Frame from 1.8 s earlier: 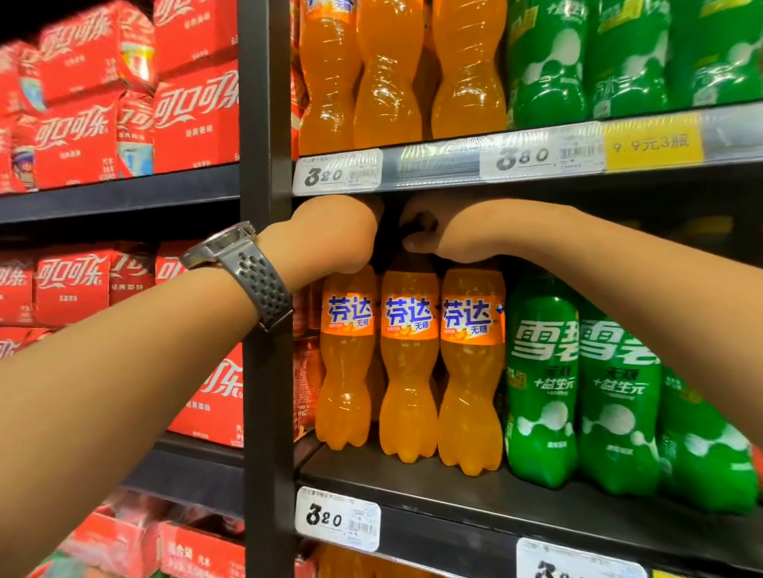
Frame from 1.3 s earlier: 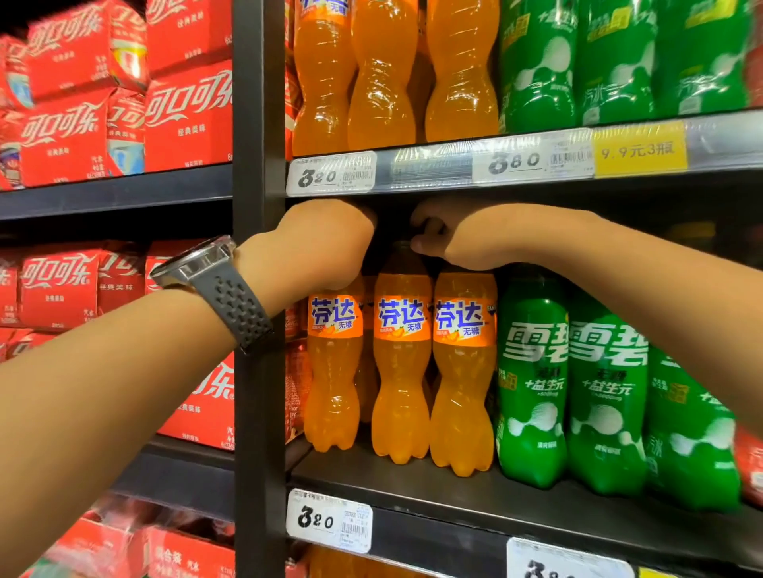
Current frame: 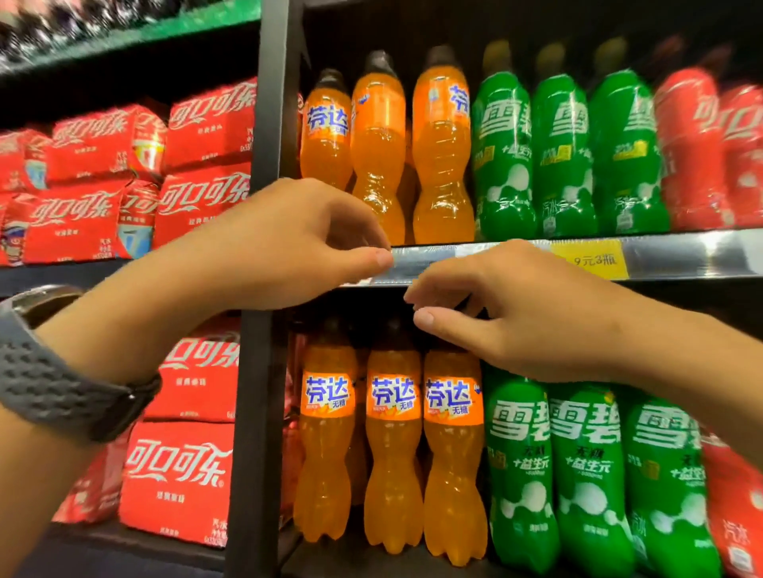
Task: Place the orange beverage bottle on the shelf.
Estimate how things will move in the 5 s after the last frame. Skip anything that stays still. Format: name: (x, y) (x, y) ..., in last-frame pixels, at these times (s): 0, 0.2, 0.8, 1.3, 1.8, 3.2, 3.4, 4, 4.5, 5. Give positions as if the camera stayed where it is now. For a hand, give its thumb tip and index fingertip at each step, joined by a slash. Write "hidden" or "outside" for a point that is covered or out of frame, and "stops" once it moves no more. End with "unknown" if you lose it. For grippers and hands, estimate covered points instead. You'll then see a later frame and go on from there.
orange Fanta bottle: (325, 149) (325, 149) (325, 149) (325, 149) (325, 149) (326, 170) (327, 169) (327, 166) stops
orange Fanta bottle: (378, 153) (378, 153) (378, 153) (380, 174) stops
orange Fanta bottle: (442, 149) (442, 149) (442, 149) (443, 176) stops
left hand: (403, 255)/(400, 256) (354, 175)/(363, 174) (339, 60)/(352, 34) (391, 73)/(386, 43) (406, 74)/(390, 44) (347, 73)/(350, 73) (346, 63)/(346, 64) (345, 70)/(346, 66) (344, 71)/(346, 61) (353, 63)/(357, 50)
right hand: (411, 309)/(402, 303) (428, 203)/(421, 213) (382, 50)/(393, 31) (430, 47)/(427, 29) (420, 72)/(429, 37) (415, 51)/(421, 15) (425, 46)/(430, 13) (360, 143)/(358, 50) (362, 153)/(362, 55) (365, 148)/(366, 48)

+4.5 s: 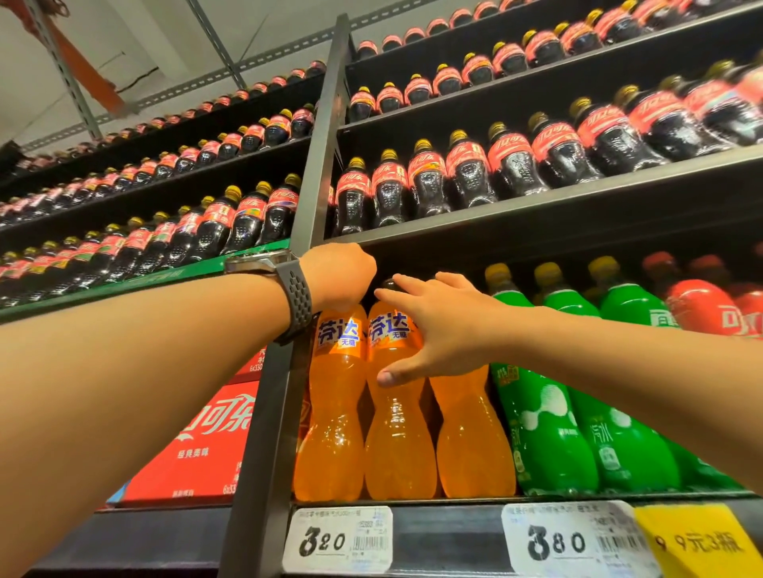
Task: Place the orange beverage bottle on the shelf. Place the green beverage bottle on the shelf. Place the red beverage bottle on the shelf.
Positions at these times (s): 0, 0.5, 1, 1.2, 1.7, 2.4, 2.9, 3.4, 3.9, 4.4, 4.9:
orange Fanta bottle: (335, 391) (335, 389) (363, 456) (363, 456) (363, 456) (363, 456) (363, 456) hidden hidden hidden hidden
green Sprite bottle: (539, 399) (539, 399) (539, 399) (539, 399) (546, 378) (553, 377) (651, 439) stops
green Sprite bottle: (610, 411) (610, 411) (610, 411) (610, 411) (692, 376) (691, 366) (715, 367) (668, 370) (651, 367) (664, 409) (664, 409)
green Sprite bottle: (697, 462) (697, 462) (697, 462) (697, 462) (697, 462) (697, 462) (711, 372) (704, 367) (710, 361) (709, 380) (709, 380)
red Coca-Cola bottle: (706, 310) (706, 310) (706, 310) (706, 310) (706, 310) (706, 310) (706, 310) (706, 310) (706, 310) (706, 310) outside
left hand: (357, 292)/(359, 282) (365, 287)/(369, 275) (470, 275)/(468, 248) (507, 257)/(485, 241) (515, 269)/(487, 268) (506, 257)/(496, 261) (581, 240)/(543, 258) (562, 255)/(541, 259) (564, 250)/(543, 256) (631, 228)/(598, 235) (690, 248)/(639, 253)
right hand: (375, 376)/(373, 283) (378, 374)/(377, 279) (540, 249)/(532, 232) (580, 254)/(571, 238) (530, 271)/(553, 268) (530, 259)/(558, 252) (599, 258)/(597, 260) (585, 255)/(606, 255) (583, 244)/(610, 241) (680, 231)/(671, 237) (700, 262)/(693, 249)

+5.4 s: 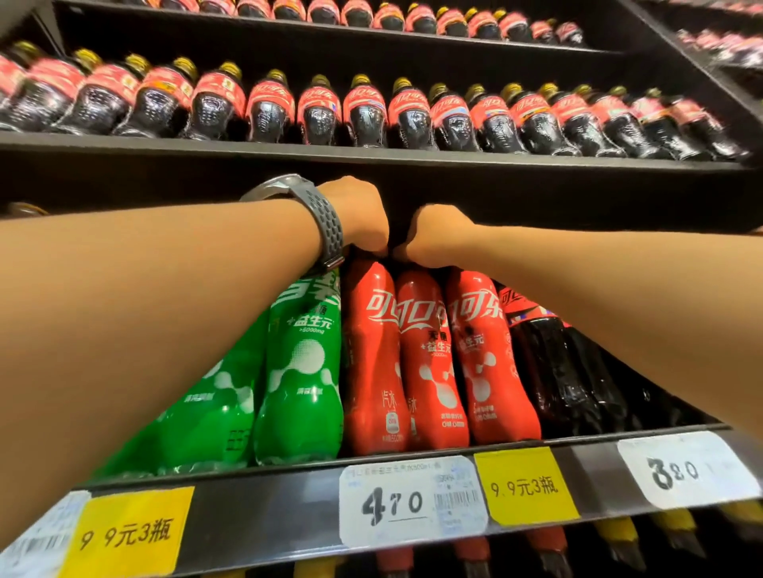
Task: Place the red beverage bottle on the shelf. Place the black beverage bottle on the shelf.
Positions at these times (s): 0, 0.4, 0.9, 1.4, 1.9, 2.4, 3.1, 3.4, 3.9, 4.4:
red Coca-Cola bottle: (373, 352) (375, 345) (383, 337) (383, 339) (408, 399) stops
red Coca-Cola bottle: (428, 354) (428, 347) (439, 337) (431, 341) (420, 343) (419, 341) (431, 341) (436, 341) (456, 362) (456, 362)
red Coca-Cola bottle: (486, 352) (486, 352) (486, 352) (486, 352) (490, 349) (493, 339) (508, 336) (511, 334) (512, 346) (512, 346)
black cola bottle with red label: (546, 355) (546, 355) (546, 355) (546, 355) (546, 355) (546, 355) (546, 355) (546, 355) (542, 340) (534, 339)
black cola bottle with red label: (596, 372) (596, 372) (596, 372) (596, 372) (596, 372) (596, 372) (596, 372) (596, 372) (599, 349) (592, 347)
left hand: (385, 245)/(365, 233) (384, 237)/(359, 230) (389, 218)/(362, 226) (384, 219)/(366, 222) (407, 217)/(387, 220) (427, 226)/(400, 226) (438, 233)/(410, 231) (436, 232)/(408, 228) (533, 232)/(504, 233) (517, 236)/(500, 243)
right hand: (395, 254)/(413, 244) (395, 238)/(408, 237) (401, 218)/(415, 230) (407, 221)/(419, 232) (438, 250)/(448, 243) (445, 228)/(452, 233) (451, 219)/(458, 228) (454, 220)/(461, 226) (541, 252)/(534, 246) (529, 248)/(535, 237)

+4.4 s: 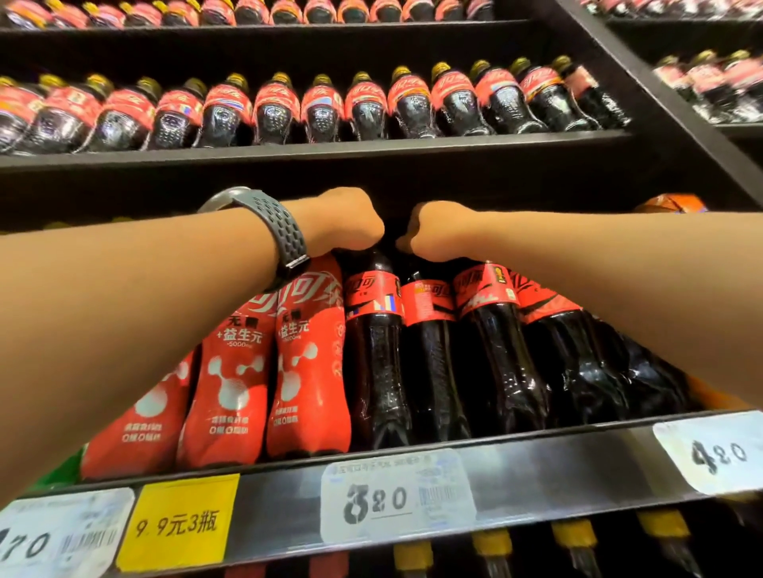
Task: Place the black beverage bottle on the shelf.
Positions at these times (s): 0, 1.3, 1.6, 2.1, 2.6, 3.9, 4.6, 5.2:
black cola bottle with red label: (432, 348) (451, 328) (451, 330) (448, 333) (453, 333) (473, 325) (495, 326) (538, 332)
black cola bottle with red label: (498, 334) (498, 334) (498, 334) (498, 334) (498, 334) (498, 334) (512, 326) (509, 326)
left hand: (371, 231)/(359, 240) (389, 222)/(365, 228) (389, 217)/(363, 228) (384, 217)/(365, 228) (381, 221)/(360, 227) (378, 218)/(371, 222) (433, 228)/(416, 236) (485, 205)/(468, 225)
right hand: (396, 243)/(414, 230) (390, 214)/(433, 224) (401, 199)/(431, 220) (409, 211)/(434, 226) (410, 228)/(423, 230) (409, 221)/(424, 222) (461, 219)/(472, 221) (490, 195)/(493, 201)

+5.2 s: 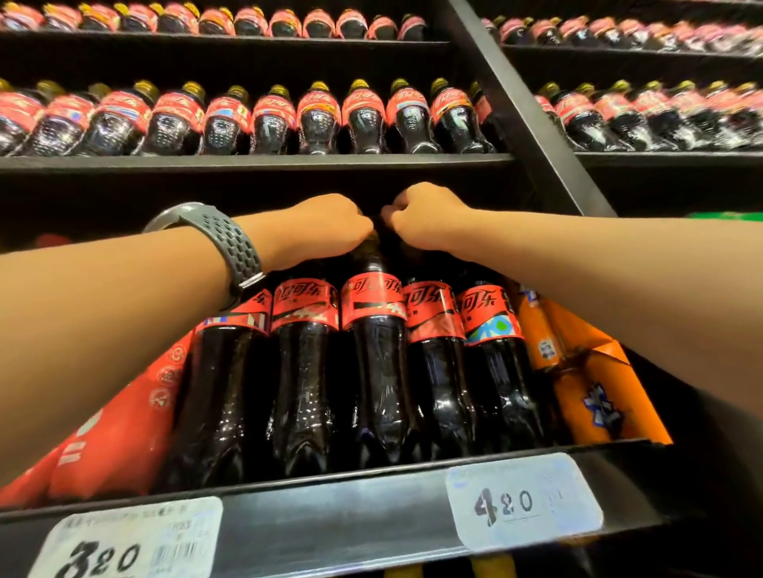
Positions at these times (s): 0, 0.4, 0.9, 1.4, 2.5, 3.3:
black cola bottle with red label: (501, 358) (501, 358) (501, 358) (501, 358) (509, 352) (515, 343)
left hand: (371, 225)/(360, 244) (381, 240)/(365, 250) (384, 239)/(369, 246) (380, 237)/(373, 239) (430, 235)/(408, 232) (423, 228)/(417, 229)
right hand: (382, 215)/(392, 220) (407, 245)/(418, 249) (409, 235)/(418, 230) (399, 226)/(411, 234) (462, 240)/(467, 236) (475, 225)/(474, 227)

